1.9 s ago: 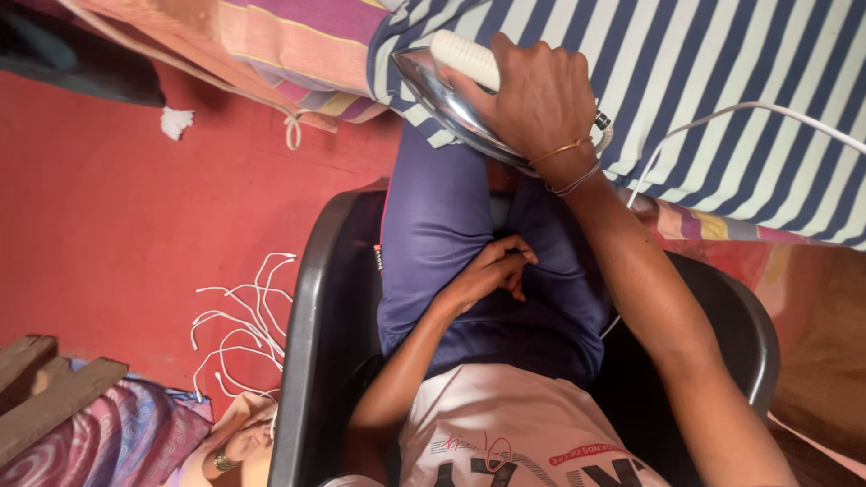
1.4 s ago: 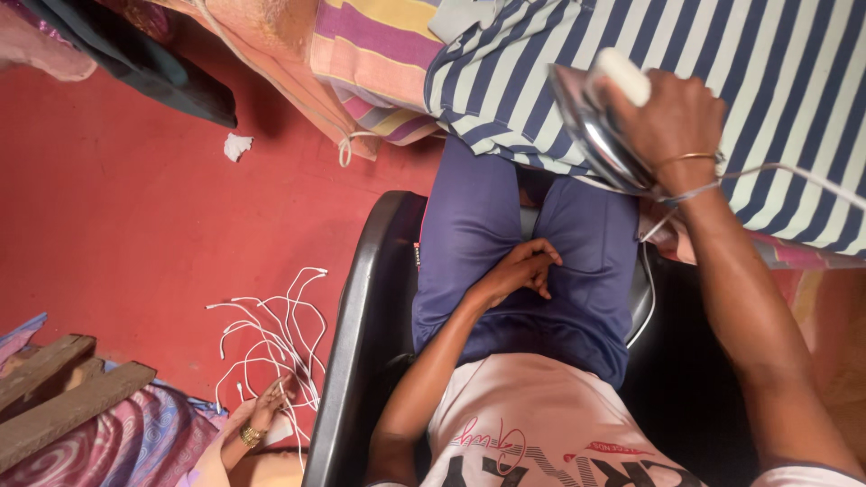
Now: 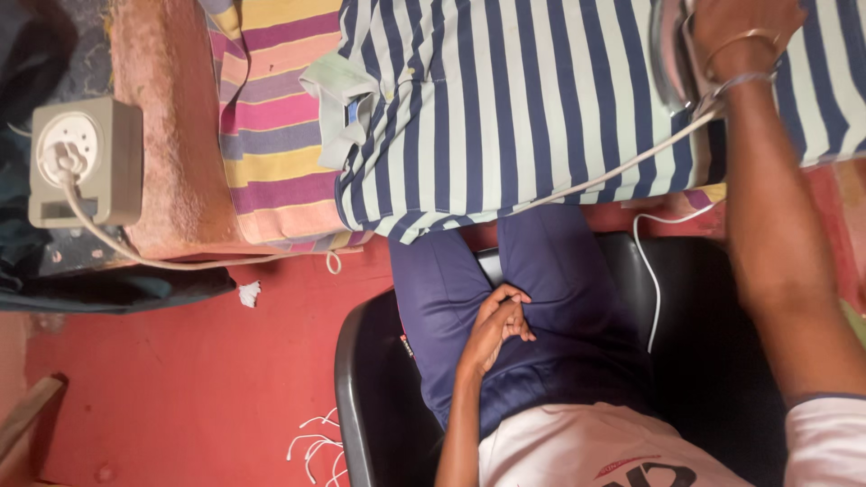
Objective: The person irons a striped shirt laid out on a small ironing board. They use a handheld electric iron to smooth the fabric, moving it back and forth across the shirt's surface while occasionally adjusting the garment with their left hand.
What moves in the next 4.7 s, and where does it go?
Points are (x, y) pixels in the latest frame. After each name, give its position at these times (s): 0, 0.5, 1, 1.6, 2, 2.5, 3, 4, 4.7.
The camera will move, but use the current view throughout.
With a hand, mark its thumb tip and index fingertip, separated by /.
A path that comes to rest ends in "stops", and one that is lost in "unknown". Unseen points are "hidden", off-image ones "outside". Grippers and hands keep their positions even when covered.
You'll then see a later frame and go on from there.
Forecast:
electric iron with white handle: hidden hidden (752, 27) (620, 118) (495, 118) (520, 130) (533, 148) (496, 87) (487, 99)
left hand: (518, 296)/(528, 300) (513, 298)/(530, 301) (513, 291)/(531, 295) (512, 291)/(526, 298) (508, 301)/(520, 306) (512, 300)/(527, 306) (507, 299)/(519, 303) (489, 291)/(497, 271) (520, 309)/(516, 301)

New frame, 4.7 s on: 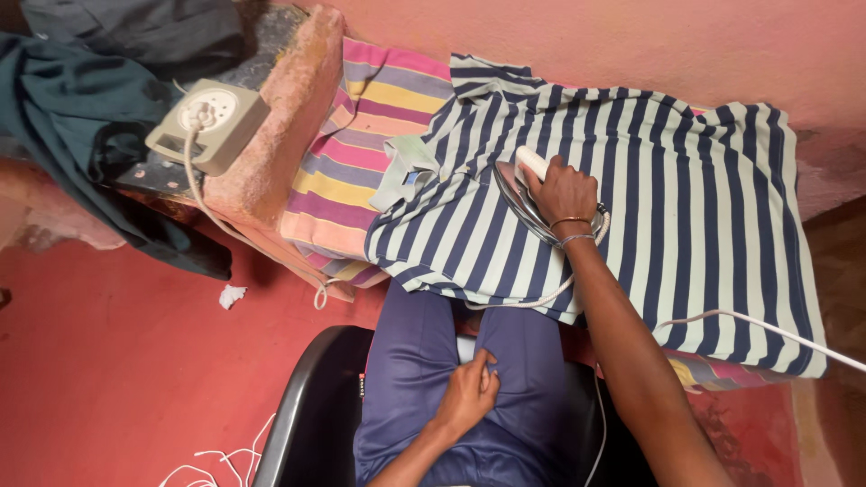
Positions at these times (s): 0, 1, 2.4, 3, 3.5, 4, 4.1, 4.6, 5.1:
electric iron with white handle: (530, 195) (519, 209) hidden hidden hidden hidden (549, 199) (546, 204) (554, 222)
left hand: (494, 371)/(493, 363) (522, 419)/(521, 348) (510, 324)/(501, 298) (511, 314)/(502, 290) (515, 318)/(506, 294) (506, 314)/(496, 295) (503, 313)/(494, 295) (501, 303)/(495, 292) (503, 305)/(498, 299)
right hand: (522, 167)/(553, 177) (507, 182)/(540, 189) unknown

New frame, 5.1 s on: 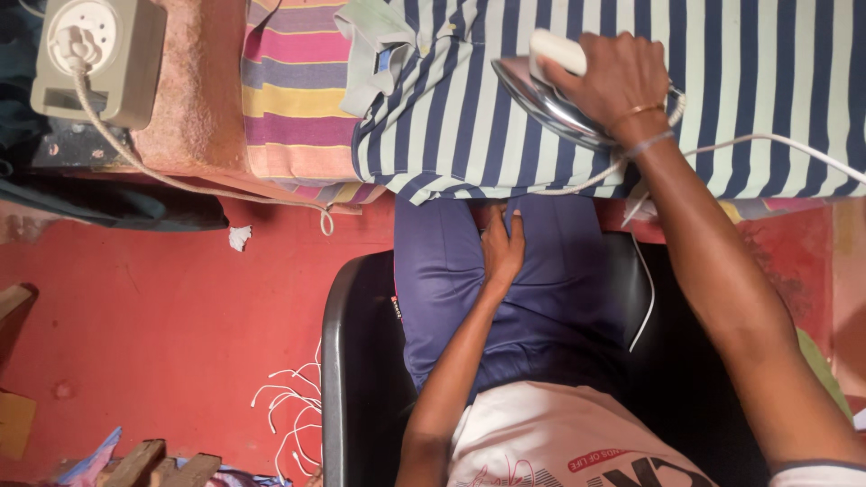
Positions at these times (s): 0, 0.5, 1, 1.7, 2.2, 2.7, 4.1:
electric iron with white handle: (566, 95) (550, 124) (467, 146) (581, 157) (516, 153) (454, 138) (499, 181)
left hand: (516, 212)/(509, 205) (517, 211)/(505, 203) (514, 212)/(505, 207) (510, 214)/(503, 213) (509, 217)/(500, 214) (503, 220)/(496, 220) (514, 224)/(504, 223)
right hand: (543, 64)/(585, 59) (527, 111)/(572, 93) (438, 136)/(482, 118) (565, 132)/(611, 130) (491, 133)/(533, 114) (414, 123)/(462, 123) (467, 166)/(511, 151)

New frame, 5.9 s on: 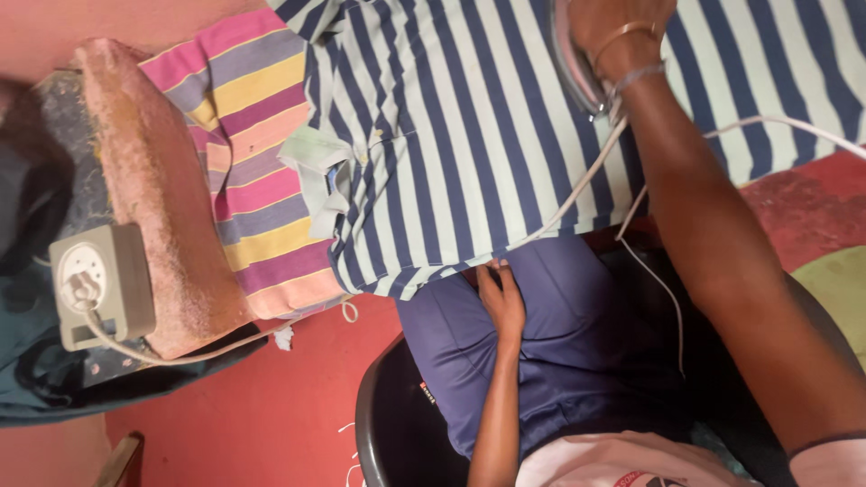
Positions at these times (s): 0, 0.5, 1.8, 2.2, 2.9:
electric iron with white handle: hidden hidden (481, 205) (492, 226) (492, 236)
left hand: (502, 263)/(495, 259) (500, 268)/(492, 256) (497, 268)/(493, 273) (506, 282)/(496, 270) (502, 265)/(493, 254)

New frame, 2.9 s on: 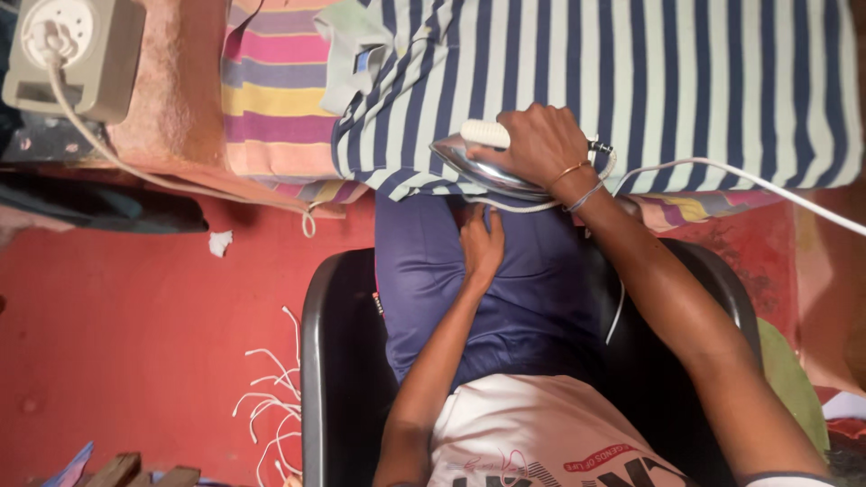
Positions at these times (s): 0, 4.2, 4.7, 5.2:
electric iron with white handle: (501, 162) hidden hidden (721, 78)
left hand: (494, 209)/(486, 200) (493, 221)/(492, 213) (494, 225)/(491, 218) (482, 216)/(479, 212)

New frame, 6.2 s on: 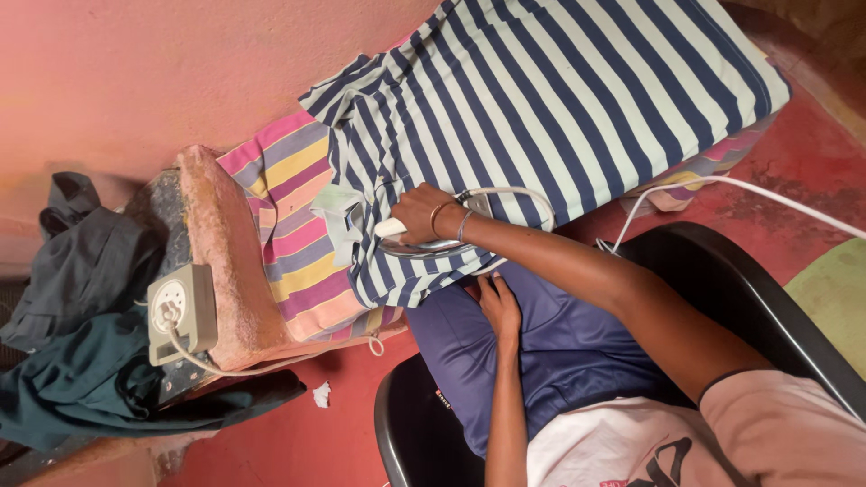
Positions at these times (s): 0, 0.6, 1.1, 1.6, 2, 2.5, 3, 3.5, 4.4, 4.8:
electric iron with white handle: (419, 237) (475, 249) (432, 233) (428, 225) (430, 224) (429, 220) (430, 220) (432, 218) (430, 215) (419, 206)
thin white cable: (663, 187) (663, 187) (663, 187) (663, 187) (663, 187) (663, 187) (690, 176) (715, 182) (682, 177) (712, 210)
left hand: (495, 275)/(490, 270) (500, 277)/(485, 274) (502, 275)/(485, 266) (501, 268)/(485, 262) (511, 274)/(492, 269) (589, 270)/(561, 241) (646, 253)/(634, 227) (664, 266)/(658, 243) (607, 251)/(605, 242) (608, 268)/(599, 257)
right hand: (404, 243)/(412, 222) (455, 254)/(463, 233) (411, 235)/(421, 216) (408, 227)/(418, 211) (410, 227)/(416, 211) (410, 224)/(414, 208) (409, 224)/(413, 209) (406, 220)/(407, 212) (398, 219)/(398, 213) (391, 208)/(388, 208)

